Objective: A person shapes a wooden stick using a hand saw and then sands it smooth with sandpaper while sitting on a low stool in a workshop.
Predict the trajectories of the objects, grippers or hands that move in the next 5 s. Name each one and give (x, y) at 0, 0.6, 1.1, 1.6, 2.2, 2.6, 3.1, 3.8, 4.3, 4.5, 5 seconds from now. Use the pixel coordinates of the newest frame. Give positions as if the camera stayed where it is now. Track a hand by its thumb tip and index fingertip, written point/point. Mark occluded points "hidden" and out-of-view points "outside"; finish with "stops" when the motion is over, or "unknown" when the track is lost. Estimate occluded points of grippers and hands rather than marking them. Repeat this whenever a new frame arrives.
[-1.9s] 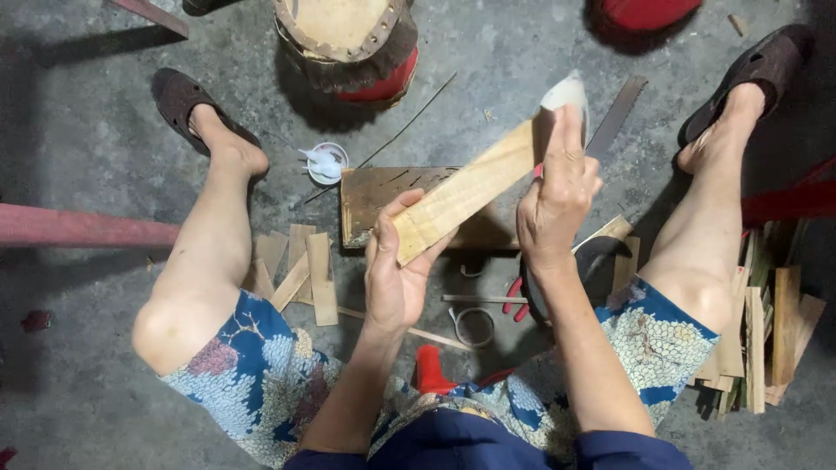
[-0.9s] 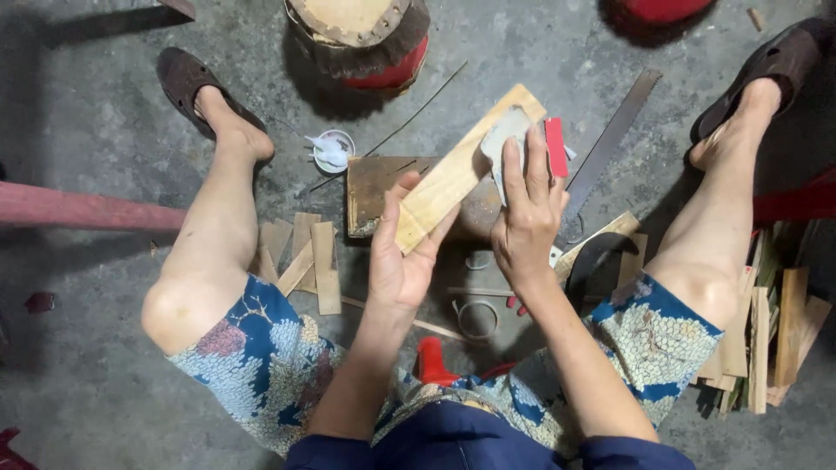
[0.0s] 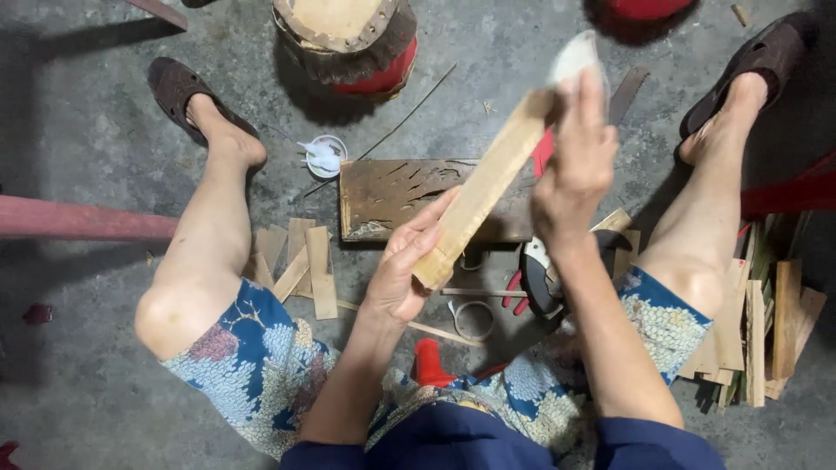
flat pale wooden stick: (486, 187) (455, 162) (402, 135) (448, 155) (426, 154) (424, 156) (419, 161) (418, 158) (434, 170) (441, 190) (450, 200)
maroon sandpaper with white backing: (575, 73) (590, 84) (484, 173) (491, 185) (489, 227) (436, 258) (433, 262) (433, 261) (449, 228) (477, 192) (477, 197)
left hand: (441, 234)/(455, 191) (412, 217)/(427, 178) (391, 204)/(399, 159) (425, 212)/(433, 180) (410, 202)/(417, 178) (405, 207)/(411, 170) (402, 216)/(405, 184) (401, 204)/(403, 170) (411, 212)/(414, 183) (424, 223)/(438, 182) (426, 231)/(440, 189)
right hand: (572, 138)/(571, 89) (576, 126)/(589, 99) (519, 181)/(497, 174) (507, 184)/(514, 165) (488, 224)/(481, 207) (448, 262)/(422, 247) (439, 269)/(419, 255) (432, 278)/(418, 255) (449, 241)/(441, 227) (481, 195)/(466, 176) (475, 216)/(468, 188)

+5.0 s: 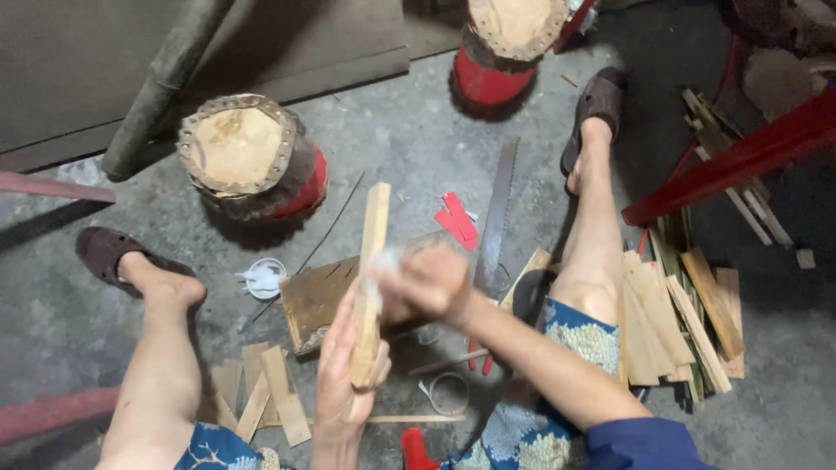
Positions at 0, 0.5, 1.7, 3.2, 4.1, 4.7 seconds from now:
flat pale wooden stick: (371, 285) (367, 287) (374, 296) (393, 288) (383, 284) (387, 283)
maroon sandpaper with white backing: (384, 277) (382, 277) (413, 227) (419, 196) (398, 246) (404, 243)
left hand: (356, 317)/(363, 278) (353, 323)/(360, 280) (355, 335)/(366, 288) (373, 332)/(377, 283) (360, 326)/(365, 277) (361, 329)/(364, 281)
right hand: (386, 292)/(376, 272) (375, 298)/(367, 269) (433, 232)/(402, 216) (436, 204)/(419, 172) (403, 259)/(387, 225) (411, 236)/(391, 219)

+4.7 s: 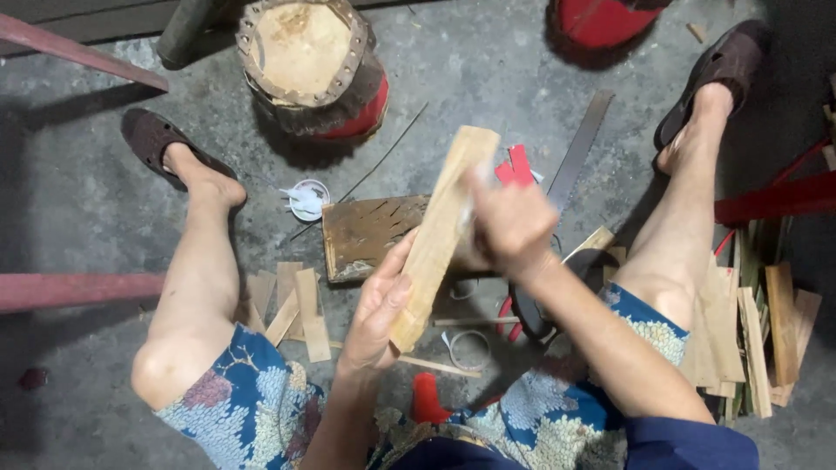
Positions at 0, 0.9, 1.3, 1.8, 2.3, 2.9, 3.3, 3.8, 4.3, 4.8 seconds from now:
flat pale wooden stick: (443, 236) (437, 231) (432, 219) (442, 228) (458, 235) (447, 233) (439, 226) (426, 218) (454, 237) (438, 222)
maroon sandpaper with white backing: (475, 196) (478, 168) (468, 204) (461, 206) (499, 149) (497, 145) (463, 194) (431, 245) (509, 127) (448, 213)
left hand: (407, 280)/(417, 228) (415, 281)/(404, 221) (429, 285)/(400, 226) (430, 288)/(407, 226) (441, 296)/(426, 236) (435, 291)/(420, 230) (430, 284)/(409, 225) (394, 260)/(406, 225) (417, 270)/(440, 232) (412, 266)/(440, 253)
right hand: (485, 190)/(466, 165) (472, 189)/(459, 157) (469, 214)/(469, 196) (455, 227)/(443, 208) (490, 169)/(479, 137) (484, 173)/(485, 130) (461, 217)/(447, 192) (425, 272)/(417, 249) (515, 151)/(508, 114) (455, 236)/(435, 203)

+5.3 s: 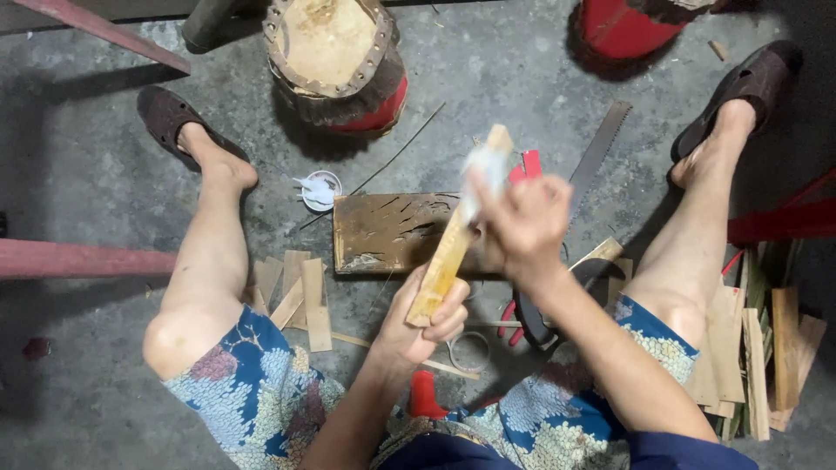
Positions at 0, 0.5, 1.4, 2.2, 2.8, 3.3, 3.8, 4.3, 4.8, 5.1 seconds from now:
flat pale wooden stick: (460, 227) (463, 231) (449, 219) (423, 211) (424, 212) (426, 210) (442, 212) stops
maroon sandpaper with white backing: (483, 180) (514, 160) (545, 166) (514, 207) (518, 222) (521, 224) (440, 279) (434, 285) (430, 297) (428, 284)
left hand: (434, 261)/(457, 271) (433, 267)/(460, 280) (429, 270)/(457, 251) (397, 253)/(421, 255) (400, 255)/(427, 250) (400, 256)/(428, 243) (419, 254)/(428, 212) (406, 248)/(416, 210) (412, 251)/(422, 207) (408, 249)/(417, 213)
right hand: (480, 211)/(468, 179) (507, 179)/(505, 141) (549, 182)/(546, 167) (520, 190)/(495, 187) (523, 214)/(502, 212) (524, 214)/(505, 219) (436, 279)/(438, 275) (446, 303)/(448, 301) (465, 231)/(462, 241) (437, 292)/(446, 299)

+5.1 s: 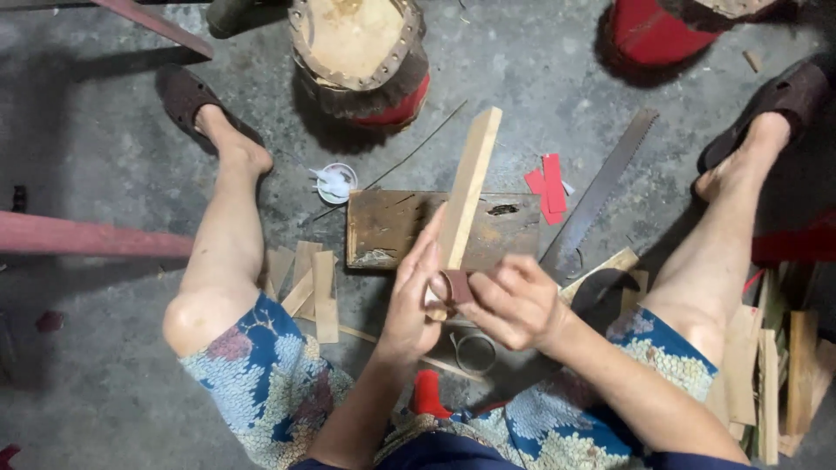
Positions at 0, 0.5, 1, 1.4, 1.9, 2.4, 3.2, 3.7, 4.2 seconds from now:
flat pale wooden stick: (462, 211) (465, 222) (469, 233) (460, 224) (451, 215) (449, 215) (454, 218) (447, 209) (437, 212)
maroon sandpaper with white backing: (448, 290) (470, 252) (497, 192) (488, 204) (475, 173) (486, 157) (488, 165) (459, 193) (477, 202)
left hand: (428, 251)/(439, 215) (433, 251)/(446, 212) (447, 259)/(451, 221) (455, 271)/(439, 222) (408, 239)/(434, 205) (409, 251)/(429, 208) (418, 257)/(433, 213) (417, 248)/(427, 204) (412, 249)/(436, 214)
right hand: (458, 299)/(465, 306) (483, 231)/(482, 243) (505, 184)/(493, 177) (503, 204)/(486, 202) (489, 205)/(475, 181) (496, 171)/(485, 148) (520, 177)/(514, 181) (483, 230)/(435, 210) (499, 205)/(482, 209)

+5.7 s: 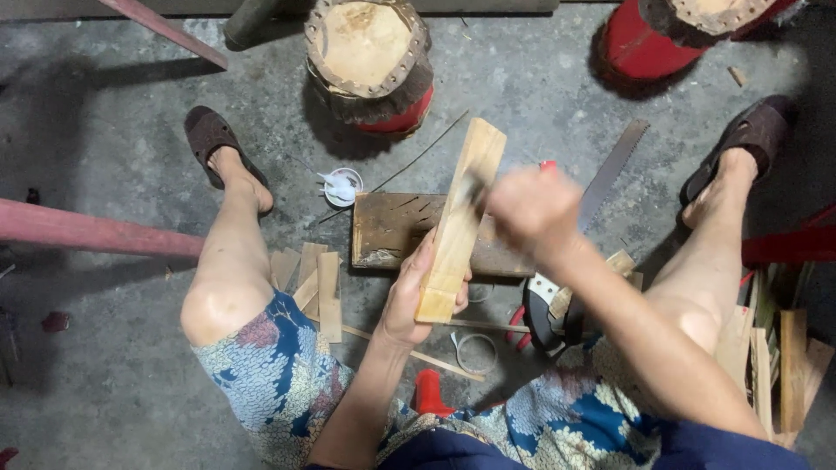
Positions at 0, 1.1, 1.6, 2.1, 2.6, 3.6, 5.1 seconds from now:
flat pale wooden stick: (461, 219) (474, 228) (475, 231) (479, 234) (482, 232) (448, 217) (425, 196)
maroon sandpaper with white backing: (481, 191) (480, 202) (509, 161) (535, 138) (538, 132) (459, 238) (541, 158)
left hand: (429, 246)/(455, 221) (441, 255)/(468, 231) (445, 259)/(466, 227) (448, 263)/(469, 229) (450, 259)/(474, 229) (417, 245)/(442, 220) (421, 217)/(417, 180)
right hand: (497, 193)/(499, 204) (479, 218)/(483, 228) (508, 180)/(508, 202) (531, 155)/(532, 174) (540, 141)/(545, 168) (464, 251)/(470, 260) (538, 156)/(535, 180)

